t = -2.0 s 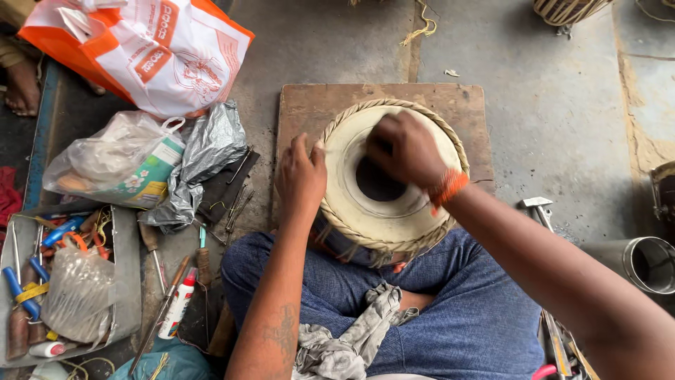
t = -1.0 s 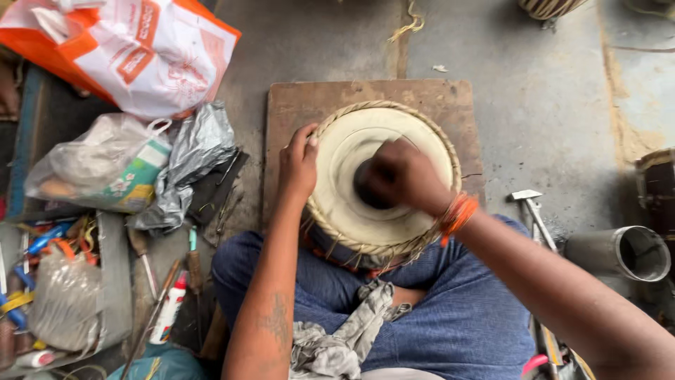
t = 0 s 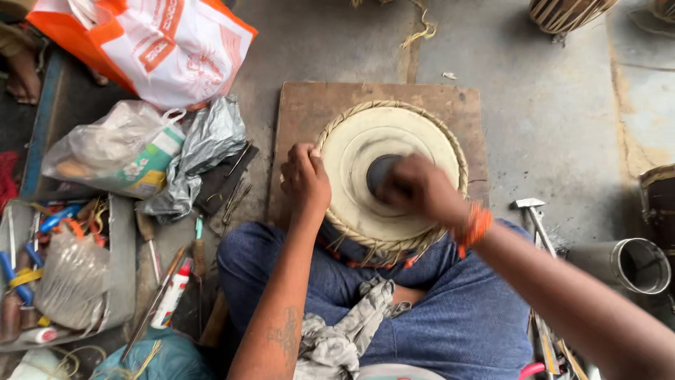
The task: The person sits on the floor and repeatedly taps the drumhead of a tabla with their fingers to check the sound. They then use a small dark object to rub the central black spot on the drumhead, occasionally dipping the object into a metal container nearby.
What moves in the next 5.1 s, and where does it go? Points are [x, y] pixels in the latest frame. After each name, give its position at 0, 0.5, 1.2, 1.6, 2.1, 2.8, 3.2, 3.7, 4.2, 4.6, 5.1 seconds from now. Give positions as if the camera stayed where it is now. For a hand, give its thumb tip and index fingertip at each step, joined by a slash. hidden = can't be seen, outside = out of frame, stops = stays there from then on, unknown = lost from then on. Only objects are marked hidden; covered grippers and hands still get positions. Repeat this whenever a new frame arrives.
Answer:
tabla drum with cream head: [389, 180] [389, 181] [385, 183] [374, 184] [377, 181] [382, 185] stops
smooth black polishing stone: [394, 190] [360, 138] [406, 156] [350, 184] [377, 149] [385, 195] [380, 178] [356, 175] [382, 193] [354, 168] [368, 169]
left hand: [316, 156]/[312, 149] [315, 165]/[309, 160] [313, 170]/[305, 168] [308, 188]/[296, 190] [318, 199]/[304, 201] [399, 177]/[391, 173] [400, 188]/[393, 184] [373, 169]/[365, 172] [386, 170]/[379, 172] [374, 167]/[367, 169] [384, 162]/[377, 161]
right hand: [396, 177]/[400, 166] [349, 161]/[355, 152] [385, 172]/[393, 166] [354, 178]/[359, 171] [369, 161]/[372, 151] [427, 153]/[437, 129] [425, 148]/[431, 125] [487, 171]/[489, 156] [626, 263]/[618, 250] [617, 271]/[613, 259] [637, 272]/[631, 254]

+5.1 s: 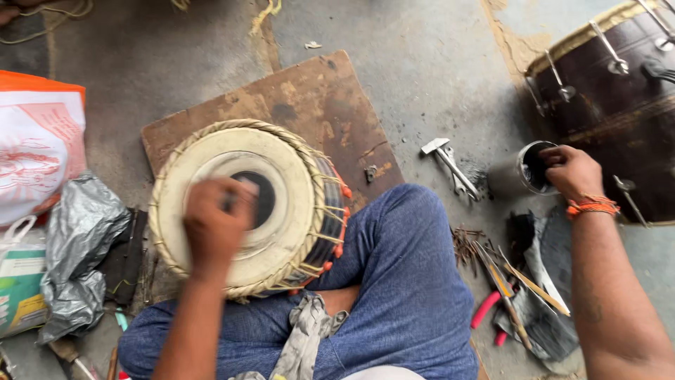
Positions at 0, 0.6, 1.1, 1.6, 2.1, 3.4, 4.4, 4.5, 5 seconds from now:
smooth black polishing stone: [229, 202] [199, 199] [248, 210] [216, 191] [243, 191] [217, 167] [223, 152] [256, 177] [229, 179]
crumpled grey rag: [303, 342] [303, 342] [303, 342] [303, 342] [303, 342] [303, 342] [289, 352] [292, 344] [287, 352]
left hand: [245, 185]/[234, 189] [242, 189]/[232, 196] [251, 187]/[241, 191] [248, 180]/[236, 189] [251, 172]/[242, 178] [244, 161]/[232, 165] [255, 156]/[244, 158] [261, 162]/[247, 161] [254, 173]/[242, 175]
right hand: [547, 165]/[538, 149] [524, 161]/[523, 150] [539, 152]/[535, 149] [548, 161]/[539, 142] [544, 157]/[545, 139] [562, 161]/[551, 163] outside outside outside

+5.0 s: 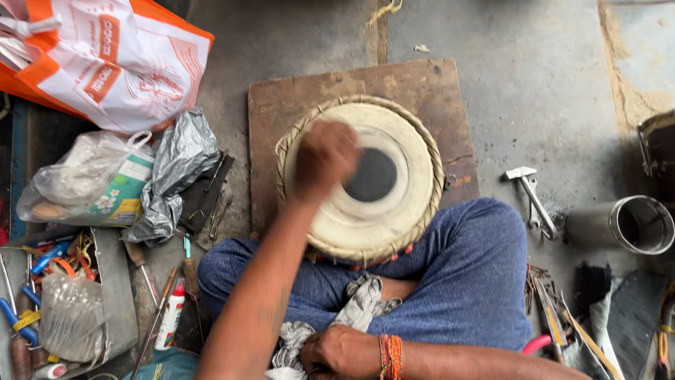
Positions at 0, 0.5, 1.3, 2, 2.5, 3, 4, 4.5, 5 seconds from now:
smooth black polishing stone: [340, 148] [348, 150] [371, 172] [370, 165] [325, 123] [361, 154] [386, 122] [393, 163] [349, 129]
crumpled grey rag: [327, 325] [331, 319] [328, 325] [328, 325] [327, 325] [325, 328] [341, 334] stops
left hand: [363, 148]/[353, 148] [357, 138]/[351, 136] [367, 141]/[354, 144] [363, 139]/[353, 137] [362, 142]/[353, 141] [359, 135]/[351, 134] [405, 125]/[396, 126] [392, 127]/[385, 133] [376, 135]/[369, 138]
right hand: [320, 372]/[321, 365] [313, 368]/[319, 359] [319, 370]/[329, 362] [333, 365]/[324, 359] [329, 359]/[333, 346] [342, 361]/[333, 345] [403, 108]/[390, 95] [425, 110]/[426, 86] [516, 195]/[539, 148]

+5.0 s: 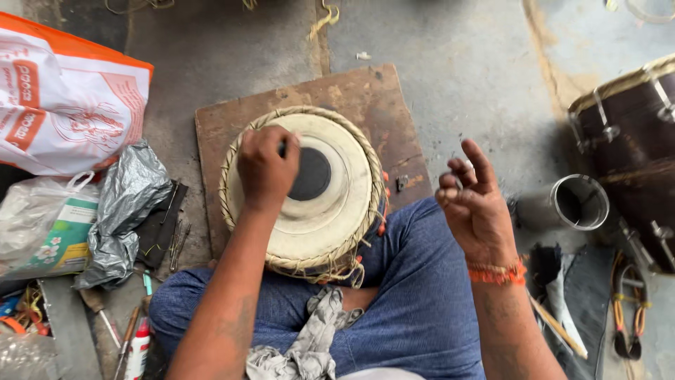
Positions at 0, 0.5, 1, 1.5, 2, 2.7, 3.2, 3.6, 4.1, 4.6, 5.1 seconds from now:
tabla drum with cream head: [303, 194] [303, 194] [303, 194] [303, 194] [303, 194] [319, 190] [315, 178] [303, 183] [301, 185] [314, 192] [313, 191]
smooth black polishing stone: [283, 149] [307, 177] [292, 190] [292, 190] [292, 190] [318, 147] [290, 154] [276, 159] [290, 156] [300, 148] [271, 203]
left hand: [313, 150]/[305, 155] [322, 169]/[312, 160] [382, 260]/[387, 243] [365, 267]/[353, 274] [197, 182]/[196, 198] [265, 146]/[255, 125] [246, 156]/[227, 141] [237, 179]/[212, 167] [193, 187]/[197, 195] [272, 132]/[274, 116] [265, 131]/[274, 117]
right hand: [450, 193]/[466, 145] [443, 222]/[443, 173] [402, 244]/[386, 207] [375, 263]/[353, 227] [367, 232]/[355, 213] [307, 154]/[310, 134] [287, 151]/[290, 128] [269, 152]/[268, 130] [290, 164]/[297, 150] [292, 167]/[295, 156] [275, 180]/[275, 170]

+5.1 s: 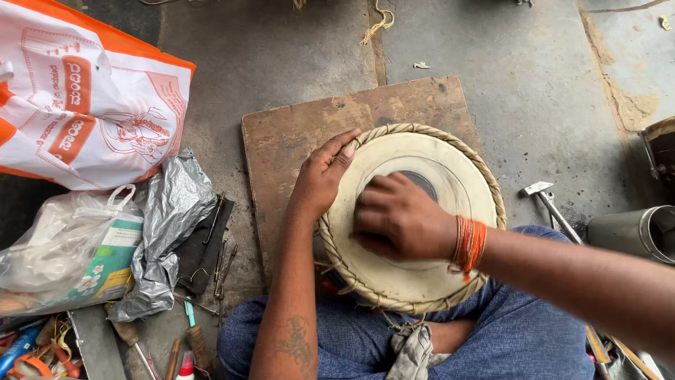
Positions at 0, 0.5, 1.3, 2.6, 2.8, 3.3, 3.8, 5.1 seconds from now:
tabla drum with cream head: [409, 218] [410, 222] [416, 231] [417, 232] [415, 233] [412, 228] stops
smooth black polishing stone: [369, 232] [413, 163] [410, 247] [376, 233] [373, 193] [394, 217] [383, 196] [410, 217]
left hand: [353, 148]/[357, 132] [352, 169]/[334, 149] [368, 180]/[352, 146] [359, 173]/[350, 150] [358, 172]/[350, 149] [354, 167]/[334, 154] [354, 170]/[345, 146] [360, 180]/[343, 145]
right hand: [369, 205]/[371, 194] [390, 207]/[395, 193] [419, 233]/[419, 227] [374, 217]/[377, 203] [369, 202]/[379, 193] [388, 219]/[398, 208] [379, 199]/[384, 191] [399, 219]/[408, 210]

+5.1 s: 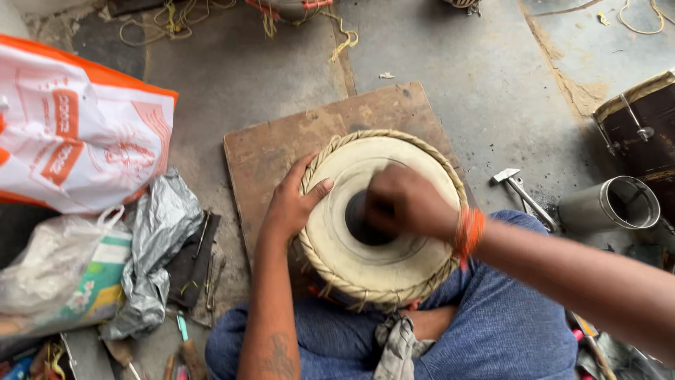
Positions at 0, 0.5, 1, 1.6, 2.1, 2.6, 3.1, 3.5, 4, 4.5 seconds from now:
smooth black polishing stone: [380, 208] [340, 194] [372, 202] [360, 183] [343, 204] [402, 191] [357, 205] [360, 173] [342, 237] [359, 179]
left hand: [331, 180]/[315, 151] [320, 168]/[316, 154] [319, 168]/[299, 170] [324, 173]/[318, 148] [318, 170]/[310, 157] [327, 176]/[296, 178] [330, 176]/[312, 158] [331, 174]/[310, 159] [329, 177]/[304, 159] [330, 172]/[310, 160]
right hand: [371, 212]/[378, 202] [336, 207]/[337, 196] [357, 204]/[367, 192] [343, 207]/[351, 194] [338, 210]/[344, 202] [381, 199]/[394, 192] [346, 209]/[354, 199] [348, 200]/[354, 195] [348, 211]/[345, 198] [352, 207]/[355, 198]

